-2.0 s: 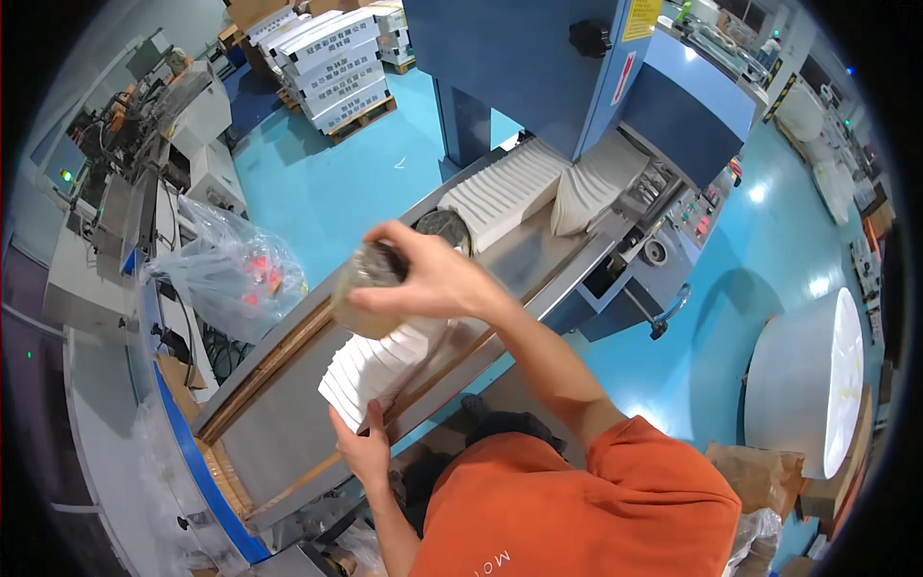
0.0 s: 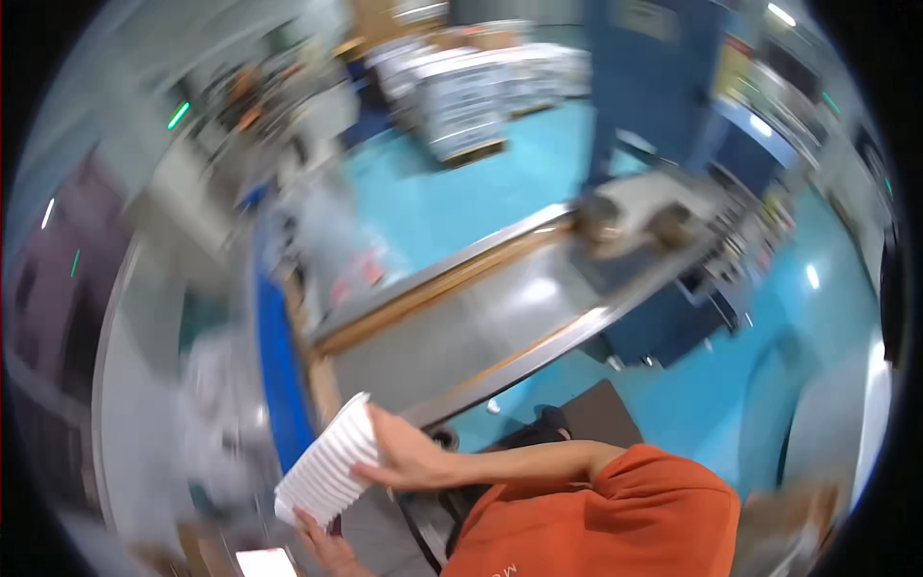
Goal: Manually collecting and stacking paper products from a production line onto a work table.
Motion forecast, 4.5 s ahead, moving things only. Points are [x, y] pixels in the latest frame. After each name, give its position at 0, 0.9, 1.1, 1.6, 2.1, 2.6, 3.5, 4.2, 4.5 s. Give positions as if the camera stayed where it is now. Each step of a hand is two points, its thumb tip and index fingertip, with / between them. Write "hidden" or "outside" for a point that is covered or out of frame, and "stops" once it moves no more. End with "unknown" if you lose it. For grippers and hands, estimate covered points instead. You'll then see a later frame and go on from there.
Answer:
long row of folded white napkins: [332, 464] [334, 528] [333, 533] [335, 533] [360, 560] [363, 564] [350, 561] [346, 557] [343, 555]
small stack of white napkins: hidden hidden hidden hidden hidden [276, 531] [198, 445] stops
left hand: [310, 511]/[299, 500] [369, 563]/[386, 559] [352, 569]/[375, 559] [274, 510]/[266, 531] outside outside outside outside outside
right hand: [360, 462]/[373, 401] outside [387, 553]/[405, 560] [376, 534]/[392, 534] [344, 514]/[350, 499] [337, 488]/[343, 487] [325, 499]/[337, 506] [331, 496]/[341, 488] [320, 507]/[335, 496]

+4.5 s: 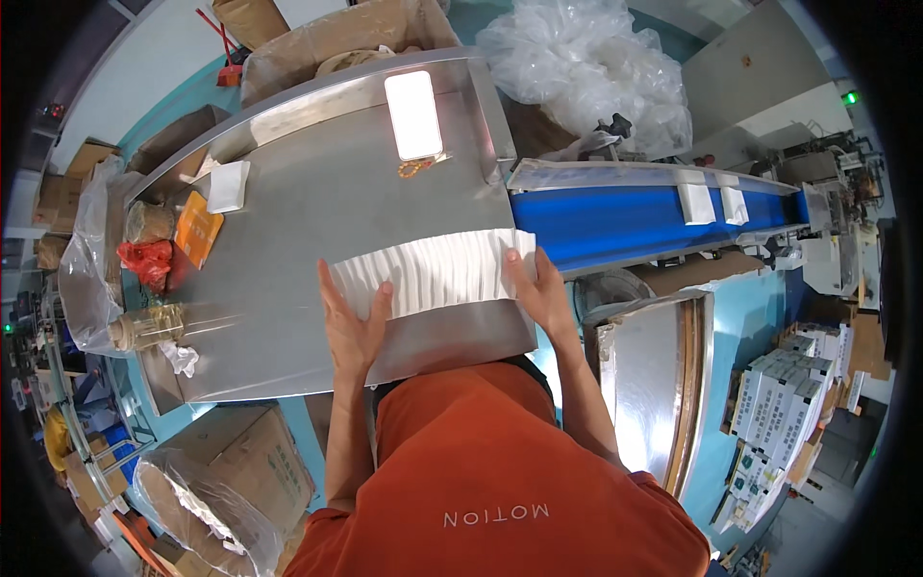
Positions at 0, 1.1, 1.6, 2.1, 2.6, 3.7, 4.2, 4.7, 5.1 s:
long row of folded white napkins: [431, 270] [440, 269] [442, 268] [444, 263] [450, 264] stops
small stack of white napkins: hidden hidden hidden hidden hidden hidden [526, 223] [658, 201] [658, 201]
small stack of white napkins: hidden hidden hidden hidden hidden hidden hidden [528, 235] [723, 201]
left hand: [386, 287]/[319, 263] [407, 293]/[339, 253] [422, 291]/[344, 252] [428, 289]/[351, 252] [446, 290]/[375, 243] [458, 289]/[404, 236] [468, 287]/[410, 233] [470, 285]/[419, 231] [470, 285]/[419, 233]
right hand: [511, 255]/[516, 265] [507, 253]/[509, 250] [515, 247]/[509, 251] [508, 247]/[503, 253] [508, 248]/[505, 249] [515, 250]/[508, 251] [523, 253]/[515, 254] [522, 263]/[513, 264] [500, 272]/[489, 273]

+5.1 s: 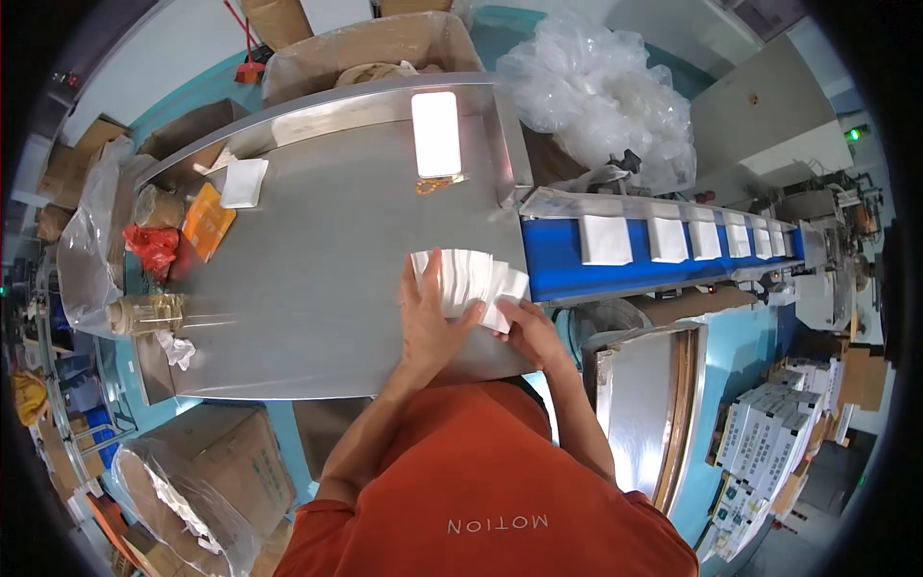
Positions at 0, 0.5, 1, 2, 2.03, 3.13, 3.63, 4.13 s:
small stack of white napkins: hidden hidden hidden hidden hidden [512, 263] [599, 251] [599, 251]
left hand: [478, 306]/[435, 251] [485, 312]/[449, 256] [482, 310]/[436, 256] [484, 312]/[448, 262] [483, 311]/[448, 262] [491, 328]/[482, 281] [474, 327]/[478, 297] [513, 338]/[520, 313]
right hand: [507, 296]/[496, 295] [493, 284]/[488, 283] [497, 281]/[492, 279] [502, 299]/[491, 305] [510, 295]/[499, 298] [513, 282]/[500, 285] [508, 321]/[499, 315] [552, 486]/[553, 482]

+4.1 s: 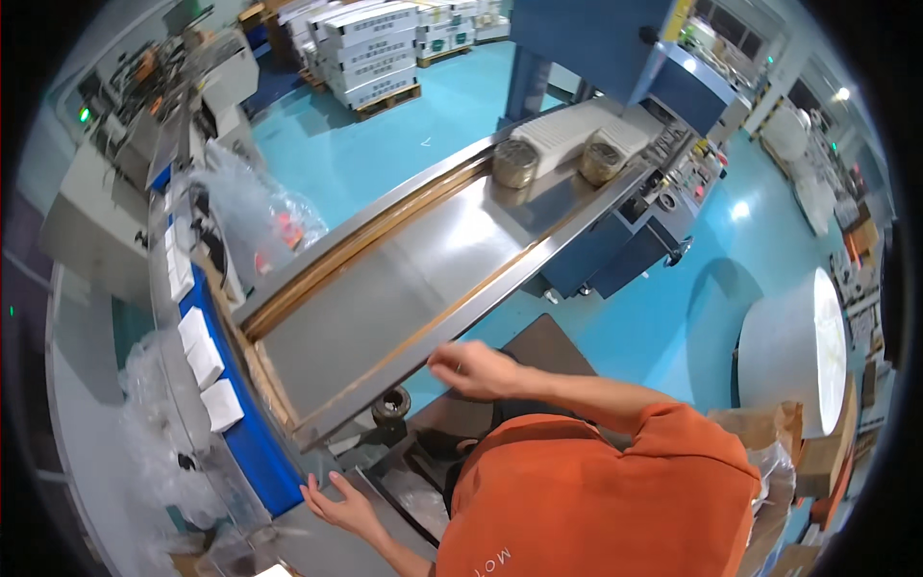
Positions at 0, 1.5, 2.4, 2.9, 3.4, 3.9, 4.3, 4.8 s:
tape-wrapped cylindrical weight: [601, 160] [591, 157] [578, 160] stops
small stack of white napkins: hidden [595, 156] [580, 197] [559, 217] [538, 223] [520, 244] [485, 279] [468, 301]
left hand: [327, 475]/[308, 476] [590, 197]/[586, 173] [552, 185]/[562, 196] [555, 236]/[544, 232] [535, 244]/[526, 242] [507, 246]/[503, 251] [466, 274]/[466, 273] [440, 303]/[448, 301]
right hand: [433, 369]/[432, 362] [604, 171]/[606, 161] [593, 186]/[586, 177] [583, 217]/[576, 192] [570, 230]/[571, 218] [529, 209]/[510, 216] [482, 258]/[472, 245] [463, 281]/[460, 272]

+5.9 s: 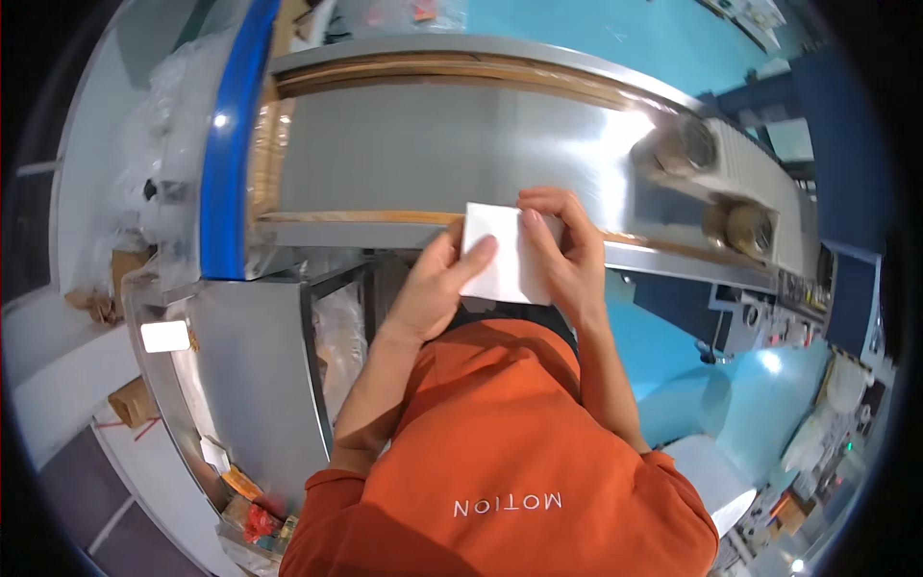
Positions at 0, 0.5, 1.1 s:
small stack of white napkins: [508, 254] [213, 238] hidden
left hand: [488, 237]/[500, 219] [220, 256]/[207, 248] [518, 221]/[519, 207]
right hand: [527, 219]/[526, 209] [446, 270]/[443, 265] [602, 377]/[602, 361]

